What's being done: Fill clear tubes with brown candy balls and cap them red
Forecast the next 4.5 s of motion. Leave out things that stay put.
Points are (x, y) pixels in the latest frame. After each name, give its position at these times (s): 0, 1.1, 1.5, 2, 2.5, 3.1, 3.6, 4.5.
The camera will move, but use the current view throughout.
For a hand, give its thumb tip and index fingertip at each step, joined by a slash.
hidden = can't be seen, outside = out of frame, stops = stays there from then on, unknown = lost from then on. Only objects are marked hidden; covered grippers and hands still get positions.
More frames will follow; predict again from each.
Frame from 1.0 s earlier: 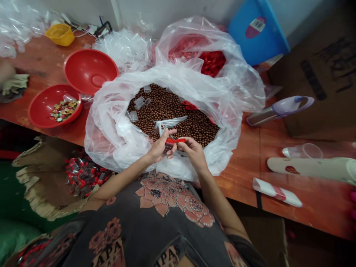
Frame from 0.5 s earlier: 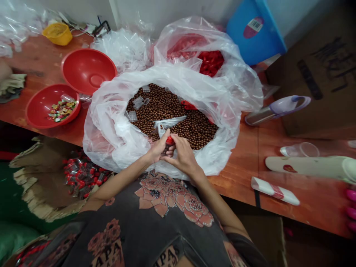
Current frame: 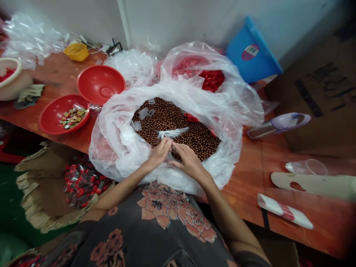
clear candy tube: hidden (142, 125) (168, 136) (184, 142) (189, 144) (202, 148) (196, 148) (185, 149)
red flip cap: hidden (203, 128) (209, 139) (219, 152) (215, 152) (222, 152) (216, 149) (202, 144)
left hand: (171, 141)/(173, 144) (145, 129)/(143, 120) (172, 142)/(173, 134) (187, 145)/(188, 139) (191, 146)/(188, 142) (207, 152)/(203, 148) (197, 149)/(196, 144) (185, 152)/(187, 145)
right hand: (171, 160)/(172, 143) (199, 131)/(201, 122) (209, 142)/(209, 133) (217, 151)/(225, 143) (219, 154)/(224, 154) (224, 155)/(224, 150) (215, 153)/(215, 146) (202, 145)/(204, 138)

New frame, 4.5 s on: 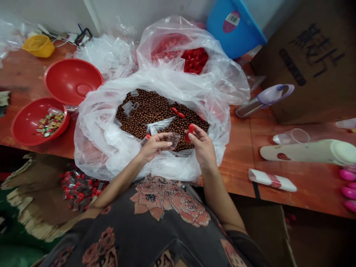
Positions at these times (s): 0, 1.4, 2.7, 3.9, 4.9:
clear candy tube: (173, 139) (175, 143) (168, 147) (168, 152) hidden
red flip cap: (190, 132) (182, 139) (173, 140) (170, 145) hidden
left hand: (173, 143)/(175, 135) (176, 147)/(179, 140) (164, 131)/(176, 131) (166, 133)/(178, 145) (139, 126)/(140, 127)
right hand: (189, 133)/(191, 125) (183, 146)/(178, 133) (178, 148)/(182, 139) (163, 158)/(168, 139) (178, 121)/(173, 111)

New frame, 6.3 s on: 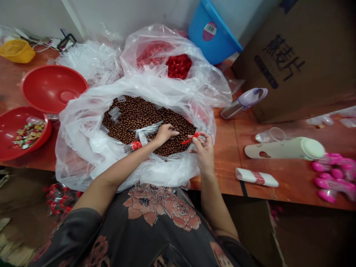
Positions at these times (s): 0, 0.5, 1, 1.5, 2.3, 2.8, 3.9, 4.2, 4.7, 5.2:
clear candy tube: (174, 133) (176, 131) (165, 139) (162, 144) (160, 148) (160, 150) (160, 154) (161, 153) (158, 153) (158, 158)
red flip cap: (191, 139) (192, 140) (185, 136) (163, 138) (156, 142) (157, 144) (154, 147) (157, 145) (156, 145) (154, 151)
left hand: (180, 133)/(175, 132) (177, 136)/(176, 125) (167, 145)/(168, 135) (162, 149)/(166, 141) (162, 152)/(166, 145) (163, 154)/(165, 147) (161, 156)/(163, 148) (164, 156)/(167, 147) (163, 157)/(166, 149) (148, 137)/(164, 148)
right hand: (194, 137)/(200, 133) (191, 141)/(200, 137) (190, 135)/(193, 131) (171, 138)/(168, 136) (166, 147)/(163, 138) (158, 157)/(161, 141) (162, 153)/(159, 143) (169, 148)/(164, 142) (167, 152)/(163, 144) (155, 164)/(158, 147)

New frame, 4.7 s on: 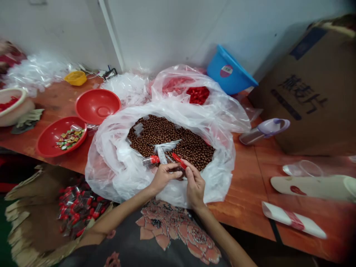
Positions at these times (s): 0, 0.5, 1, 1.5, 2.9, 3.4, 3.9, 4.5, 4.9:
clear candy tube: (178, 170) (177, 174) (175, 177) (174, 179) hidden hidden hidden hidden hidden
red flip cap: (179, 161) (177, 165) (177, 168) (175, 171) hidden hidden hidden hidden hidden
clear candy tube: hidden hidden hidden hidden hidden hidden (177, 128) (181, 155) (187, 152)
red flip cap: hidden hidden hidden hidden hidden hidden (206, 134) (202, 147) (211, 152)
left hand: (184, 174)/(185, 167) (170, 152)/(184, 165) (176, 160)/(185, 171) (174, 164)/(181, 167) unknown
right hand: (187, 169)/(183, 162) (173, 180)/(179, 163) (172, 184)/(181, 163) (172, 184)/(174, 166) unknown

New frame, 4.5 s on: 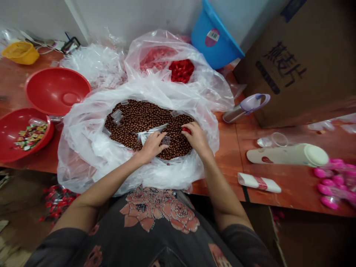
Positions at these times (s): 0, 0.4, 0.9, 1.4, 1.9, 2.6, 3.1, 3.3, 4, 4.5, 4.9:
clear candy tube: (165, 140) (171, 137) (177, 138) (182, 133) (176, 135) (168, 141) (167, 146) (165, 147) (163, 151) (158, 158) (157, 158)
red flip cap: (186, 131) (194, 135) (196, 135) (200, 138) (191, 137) (185, 137) (176, 136) (166, 140) (162, 141) (157, 146) (158, 150)
red flip cap: hidden (192, 149) (174, 151) (174, 151) (174, 151) (174, 151) (174, 151) (174, 151) (174, 151) hidden hidden
left hand: (167, 146)/(166, 135) (174, 140)/(170, 138) (180, 142)/(177, 143) (187, 136)/(184, 135) (177, 138)/(175, 140) (168, 144)/(168, 140) (165, 152)/(166, 145) (165, 152)/(166, 146) (157, 144)/(164, 147) (155, 139)/(166, 150) (158, 142)/(163, 151)
right hand: (184, 130)/(181, 127) (200, 134)/(200, 128) (199, 140)/(200, 133) (204, 140)/(205, 135) (194, 141)/(194, 135) (183, 142)/(184, 134) (175, 142)/(174, 135) (170, 146)/(167, 138) (160, 156)/(163, 139) (157, 164)/(156, 149) (155, 164)/(157, 145)

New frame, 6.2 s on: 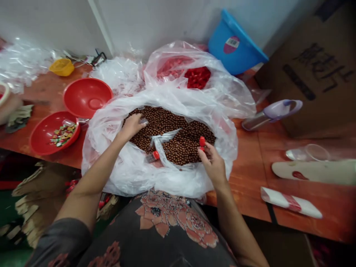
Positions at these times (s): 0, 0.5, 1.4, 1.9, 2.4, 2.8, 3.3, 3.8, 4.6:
red flip cap: (202, 142) (220, 150) (197, 142) (191, 143) (184, 147) (184, 146) (181, 148) (182, 152) (177, 153)
clear candy tube: (143, 121) (154, 128) (181, 146) (179, 150) (177, 152) (177, 153) (176, 152) (176, 156) (176, 161)
left hand: (147, 127)/(147, 120) (190, 145)/(190, 142) (185, 152)/(182, 139) (183, 157)/(182, 142) (181, 160)/(180, 143) (179, 160)/(178, 144) (179, 160)/(179, 143) (179, 163)/(183, 145) (175, 144)/(184, 149)
right hand: (199, 150)/(203, 142) (218, 149)/(226, 148) (200, 144)/(202, 136) (193, 145)/(192, 139) (191, 146)/(188, 140) (189, 145)/(189, 137) (186, 147)/(182, 144) (185, 152)/(178, 148) (173, 164)/(174, 149)

